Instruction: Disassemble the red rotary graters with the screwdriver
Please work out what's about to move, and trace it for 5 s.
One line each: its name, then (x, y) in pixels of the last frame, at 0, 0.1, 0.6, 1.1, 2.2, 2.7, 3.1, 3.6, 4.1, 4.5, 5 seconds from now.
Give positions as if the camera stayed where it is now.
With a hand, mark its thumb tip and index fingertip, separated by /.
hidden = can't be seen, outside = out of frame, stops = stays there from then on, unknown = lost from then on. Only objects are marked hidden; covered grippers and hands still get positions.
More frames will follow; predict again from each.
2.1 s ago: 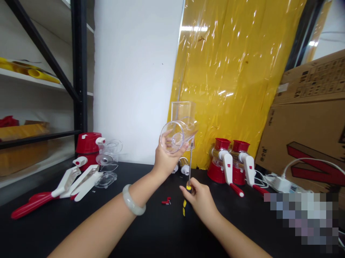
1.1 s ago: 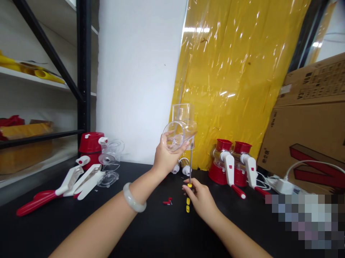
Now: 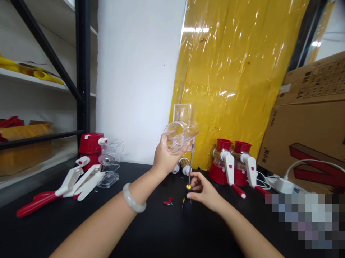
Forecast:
clear plastic grater housing: (181, 132) (181, 132) (181, 132) (181, 131) (173, 131) (179, 159) (179, 161) (179, 162) (172, 161) (167, 159) (167, 160)
black and yellow screwdriver: (189, 187) (188, 187) (189, 189) (189, 190) (205, 180) (205, 181) (205, 178) (201, 181) (198, 178) (204, 182) (198, 194)
left hand: (186, 146)/(173, 133) (186, 146)/(174, 133) (187, 147)/(174, 133) (187, 147)/(174, 133) (177, 142)/(167, 138) (179, 175)/(173, 164) (182, 177)/(173, 165) (183, 180)/(174, 166) (173, 169)/(169, 166) (167, 166)/(160, 163) (168, 169)/(162, 165)
right hand: (187, 195)/(188, 177) (188, 195)/(188, 175) (188, 195)/(190, 170) (188, 197)/(190, 170) (198, 175)/(196, 177) (192, 180)/(191, 171) (195, 176)/(194, 164) (191, 178)/(188, 168) (194, 180)/(192, 185) (199, 181)/(204, 191) (199, 199)/(201, 200)

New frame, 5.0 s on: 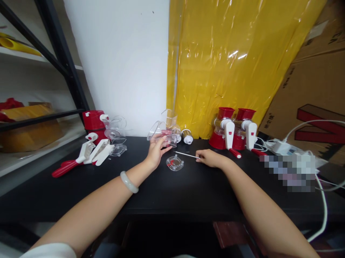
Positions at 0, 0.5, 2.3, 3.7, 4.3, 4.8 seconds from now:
clear plastic grater housing: (165, 130) (162, 125) (133, 129) hidden (131, 131) (131, 131)
black and yellow screwdriver: (196, 157) (196, 159) (220, 165) stops
clear round base plate: (175, 163) (175, 163) (175, 163) (174, 162) (177, 152) (173, 153)
left hand: (166, 137)/(161, 135) (160, 133)/(154, 130) (141, 131)/(132, 126) (156, 130)/(150, 121) (176, 162)/(177, 148) (171, 154)/(168, 148)
right hand: (197, 161)/(199, 161) (195, 157)/(197, 157) (188, 155)/(185, 153) (182, 163)/(181, 162) (182, 150)/(183, 152) (180, 152)/(178, 150)

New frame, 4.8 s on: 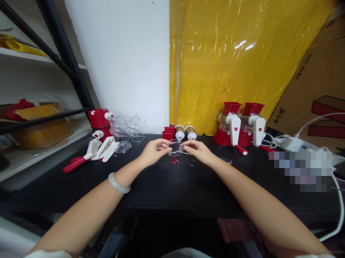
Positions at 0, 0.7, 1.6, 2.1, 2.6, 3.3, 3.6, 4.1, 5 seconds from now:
clear round base plate: (176, 149) (173, 148) (118, 144) (123, 146) stops
left hand: (173, 150)/(171, 145) (174, 151)/(174, 144) (118, 147)/(116, 146) (121, 145)/(112, 145) (103, 147)/(90, 144) (103, 147)/(95, 143) (105, 146)/(97, 142) (110, 148)/(99, 144) unknown
right hand: (183, 148)/(181, 146) (178, 156)/(175, 156) (182, 155)/(177, 152) (182, 155)/(177, 153) (182, 156)/(177, 154) (182, 156)/(177, 155) stops

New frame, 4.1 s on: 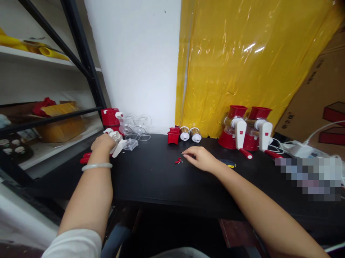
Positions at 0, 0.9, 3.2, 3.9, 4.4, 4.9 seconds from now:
red rotary grater: (233, 129) (233, 129) (233, 129) (233, 129) (231, 128) (228, 121)
red food pusher: (237, 111) (237, 111) (237, 111) (237, 111) (237, 111) (233, 101)

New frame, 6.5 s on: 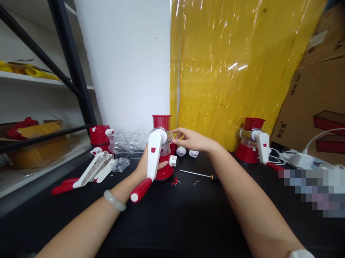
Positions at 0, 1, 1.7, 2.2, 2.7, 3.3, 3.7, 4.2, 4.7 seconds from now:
black and yellow screwdriver: (210, 177) (210, 177) (218, 174) (218, 174) (217, 175) (214, 174) stops
red rotary grater: (162, 148) (162, 153) (167, 152) (183, 149) (185, 150) (185, 150) (185, 149) (184, 150) (182, 152)
red food pusher: (161, 122) (162, 129) (168, 130) (186, 129) (189, 130) (188, 129) (189, 129) (188, 128) (184, 114)
left hand: (168, 161)/(159, 141) (151, 161)/(153, 151) (164, 150)/(160, 139) (178, 147)/(179, 136) (178, 147)/(180, 136) (173, 128)/(176, 132) (176, 135)/(179, 133) (174, 135)/(178, 133) (185, 136)/(174, 113)
right hand: (172, 142)/(171, 135) (205, 159)/(209, 153) (229, 180)/(226, 173) (229, 179)/(224, 173) (227, 180)/(222, 173) (195, 117)/(198, 110) (191, 120)/(192, 119) (188, 125)/(194, 127) (183, 115)/(189, 114)

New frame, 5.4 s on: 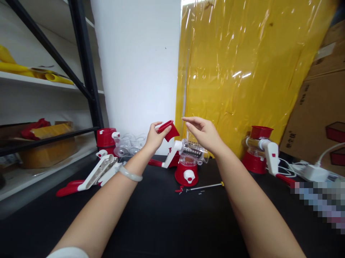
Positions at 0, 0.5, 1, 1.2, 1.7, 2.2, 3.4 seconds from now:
red food pusher: (169, 130) (169, 130) (175, 137) (174, 139) (175, 139) stops
left hand: (171, 127)/(162, 123) (169, 127)/(160, 123) (181, 138)/(174, 134) (180, 141)/(173, 136) unknown
right hand: (186, 125)/(181, 120) (185, 133)/(182, 127) (190, 139)/(188, 130) (192, 140)/(189, 130) (192, 140)/(189, 131) (192, 140)/(189, 130) (198, 153)/(197, 151)

